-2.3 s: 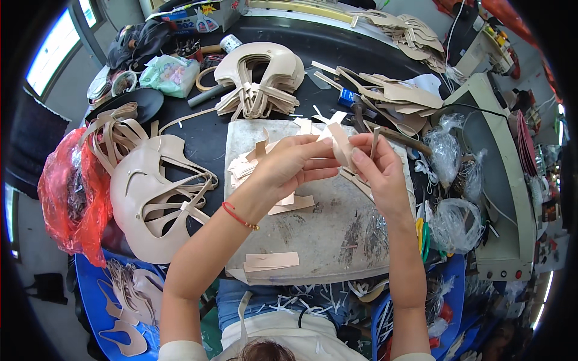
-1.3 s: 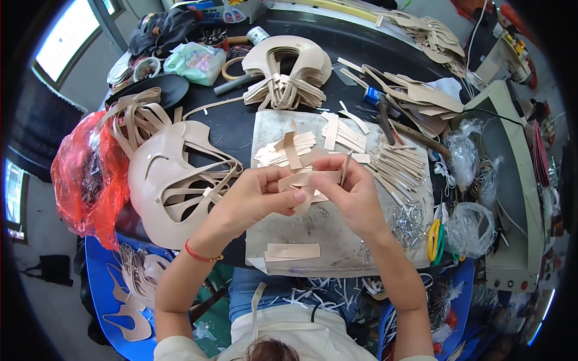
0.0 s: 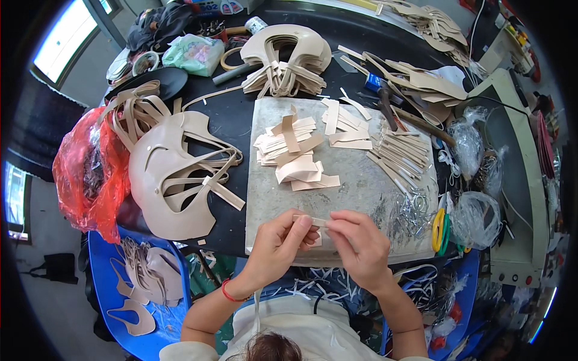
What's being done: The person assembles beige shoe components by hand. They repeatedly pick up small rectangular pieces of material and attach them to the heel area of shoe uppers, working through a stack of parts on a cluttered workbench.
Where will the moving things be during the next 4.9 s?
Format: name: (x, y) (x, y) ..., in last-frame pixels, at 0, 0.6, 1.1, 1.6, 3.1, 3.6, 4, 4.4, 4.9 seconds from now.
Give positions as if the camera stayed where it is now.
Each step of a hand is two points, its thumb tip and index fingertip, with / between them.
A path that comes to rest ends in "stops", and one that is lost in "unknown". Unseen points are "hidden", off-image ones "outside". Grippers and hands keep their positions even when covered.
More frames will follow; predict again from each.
beige shoe upper with stud: (167, 173) (167, 173) (167, 173) (167, 173) (167, 173) (167, 173) (163, 178) (184, 190) (200, 184)
narrow beige strip: (316, 221) (304, 225) (302, 234) (269, 230) (296, 233) (291, 225) (314, 219) (253, 234) (211, 208)
left hand: (307, 219)/(316, 228) (308, 233)/(312, 230) (309, 241)/(309, 237) (266, 232)/(275, 226) (291, 236)/(297, 231) (288, 240)/(292, 232) (181, 170)/(183, 157) (202, 250)/(214, 233) (233, 259)/(219, 235)
right hand: (331, 232)/(331, 222) (326, 236)/(325, 228) (329, 248)/(324, 229) (355, 261)/(350, 259) (335, 250)/(340, 248) (323, 237)/(315, 225) (334, 228)/(327, 222) (264, 234)/(254, 232) (228, 219)/(221, 215)

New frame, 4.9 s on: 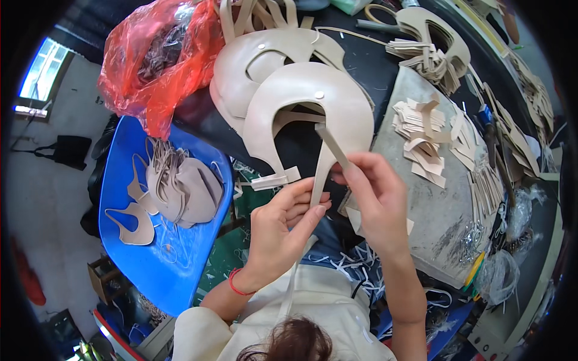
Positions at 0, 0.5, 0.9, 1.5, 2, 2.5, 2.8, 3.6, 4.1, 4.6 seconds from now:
beige shoe upper with stud: (309, 113) (310, 115) (314, 119) (317, 130) (318, 129) (320, 133) (319, 133) (354, 141) (380, 149) (377, 148)
narrow beige strip: (332, 146) (312, 199) (317, 207) (334, 222) (332, 218) (323, 223) (322, 225) (366, 227) (386, 230) (384, 228)
pale beige rectangular piece: (405, 226) (405, 226) (405, 226) (405, 226) (405, 226) (405, 226) (405, 226) (405, 226) (405, 226) (393, 222)
left hand: (322, 213)/(314, 179) (317, 212)/(314, 187) (306, 203)/(309, 187) (315, 223)/(316, 216) (310, 217)/(314, 217) (317, 229)/(319, 222) (319, 229)/(324, 220) (350, 231)/(350, 222) (376, 234)/(373, 224) (374, 229)/(374, 210)
right hand: (350, 168)/(340, 160) (333, 205)/(330, 197) (328, 211)/(325, 205) (328, 222)/(331, 216) (339, 223)/(341, 209) (340, 227)/(337, 217) (340, 232)/(337, 220) (403, 233)/(408, 218) (405, 234)/(408, 227) (401, 232)/(407, 227)

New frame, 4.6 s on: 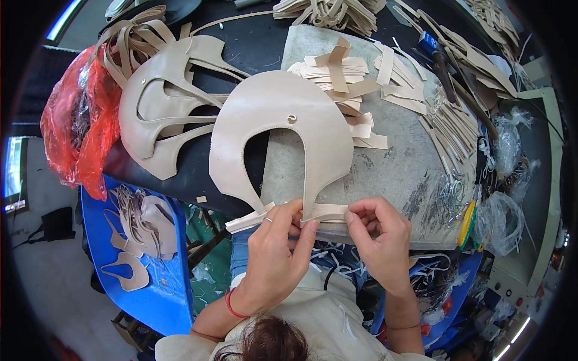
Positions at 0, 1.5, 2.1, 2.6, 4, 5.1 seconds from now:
beige shoe upper with stud: (281, 134) (282, 151) outside outside stops
narrow beige strip: (323, 218) (288, 262) hidden hidden hidden hidden
narrow beige strip: hidden hidden hidden hidden (335, 223) (322, 209)
pale beige rectangular piece: (329, 210) (285, 269) hidden hidden hidden hidden
left hand: (311, 223)/(304, 202) (253, 274)/(245, 257) outside (348, 227)/(356, 211) (346, 229)/(349, 220) (316, 210)/(324, 199)
right hand: (349, 216)/(354, 209) (280, 271)/(275, 250) (452, 155)/(454, 146) (417, 178)/(417, 161) (361, 235)/(369, 220) (423, 197)/(427, 185)

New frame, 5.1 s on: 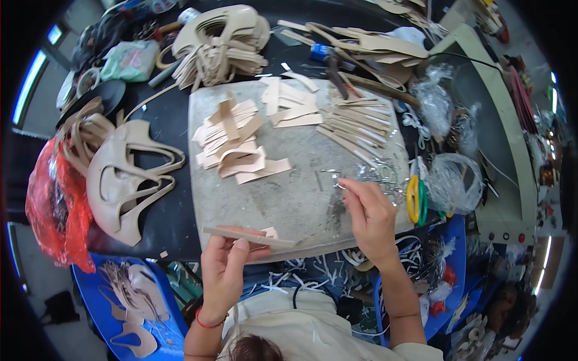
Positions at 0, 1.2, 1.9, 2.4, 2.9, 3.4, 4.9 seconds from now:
beige shoe upper with stud: (113, 179) (113, 179) (98, 178) (141, 229) (153, 243) (181, 237) (180, 246)
narrow beige strip: (248, 237) (237, 226) (234, 200) (240, 211) (207, 225) (199, 217) (200, 257)
left hand: (242, 239)/(249, 229) (231, 231)/(243, 220) (104, 212)/(102, 200) (167, 229)/(164, 214) (195, 256)/(184, 234) (138, 248)/(138, 239) (199, 262)/(196, 241)
right hand: (345, 197)/(343, 184) (278, 257)/(278, 226) (258, 219)/(251, 207) (262, 220)/(256, 213) (211, 239)/(212, 223) (198, 236)/(206, 222) (218, 261)/(214, 256)

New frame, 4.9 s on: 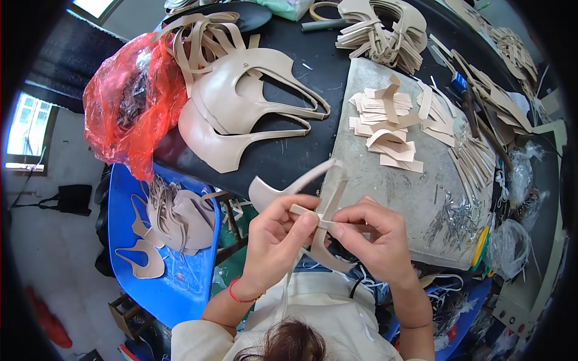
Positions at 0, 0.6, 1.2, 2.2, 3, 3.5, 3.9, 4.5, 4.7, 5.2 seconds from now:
beige shoe upper with stud: (303, 199) (299, 211) (298, 212) (307, 221) (301, 213) (306, 219) (219, 99) (225, 114) stops
narrow beige strip: (316, 218) (343, 242) (328, 234) (348, 246) (365, 231) (336, 183) (304, 136) (287, 129) stops
pale beige rectangular piece: (357, 219) (357, 219) (357, 219) (357, 219) (368, 222) (334, 180) (299, 140) (290, 134) stops
left hand: (316, 222)/(315, 200) (315, 235)/(321, 223) (322, 236)/(325, 233) (337, 245)/(335, 240) (354, 223)/(351, 206) (328, 259)/(333, 242) (279, 132)/(285, 109) (364, 228)/(381, 215) (383, 245)/(395, 234) (378, 238)/(382, 233)
right hand: (335, 229)/(333, 222) (339, 242)/(355, 227) (341, 241)/(343, 229) (377, 247)/(382, 238) (401, 223)/(411, 213) (351, 262)/(352, 253) (465, 190)/(467, 183) (465, 191)/(467, 185) (450, 208)/(453, 199) (395, 243)/(399, 232)

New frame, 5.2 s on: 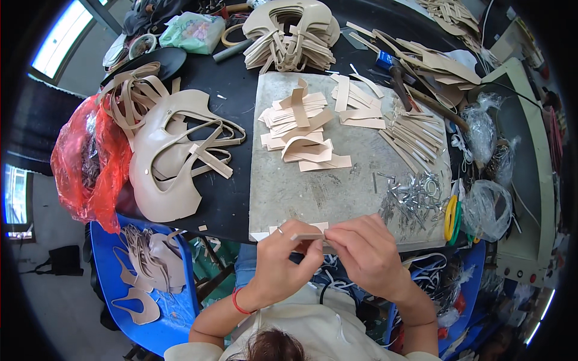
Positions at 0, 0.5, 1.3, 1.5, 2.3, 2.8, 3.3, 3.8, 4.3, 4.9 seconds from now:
beige shoe upper with stud: (165, 158) (165, 158) (165, 158) (165, 158) (165, 158) (170, 168) (195, 159) (201, 166) (205, 167) (206, 169)
narrow beige strip: (212, 161) (212, 161) (212, 161) (212, 161) (212, 161) (212, 161) hidden hidden hidden (199, 237)
narrow beige strip: (309, 236) (268, 215) (288, 218) (290, 217) (276, 213) (295, 211) (225, 196) (225, 231) (220, 236) (228, 241)
pale beige rectangular piece: (214, 165) (214, 165) (214, 165) (214, 165) (214, 165) (214, 165) hidden hidden hidden (210, 230)
left hand: (317, 242)/(320, 236) (269, 218)/(277, 213) (283, 219)/(292, 213) (288, 220)/(299, 214) (272, 218)/(279, 212) (173, 147)/(172, 131) (203, 237)/(219, 217) (229, 242)/(220, 219) (220, 243)/(219, 221) (222, 247)/(230, 235)
right hand: (336, 243)/(334, 232) (357, 254)/(353, 245) (365, 212)/(362, 200) (327, 234)/(324, 222) (338, 229)/(351, 204) (318, 217)/(312, 208) (242, 211)/(235, 208) (245, 230)/(236, 223) (237, 234)/(232, 229) (233, 242)/(230, 232)

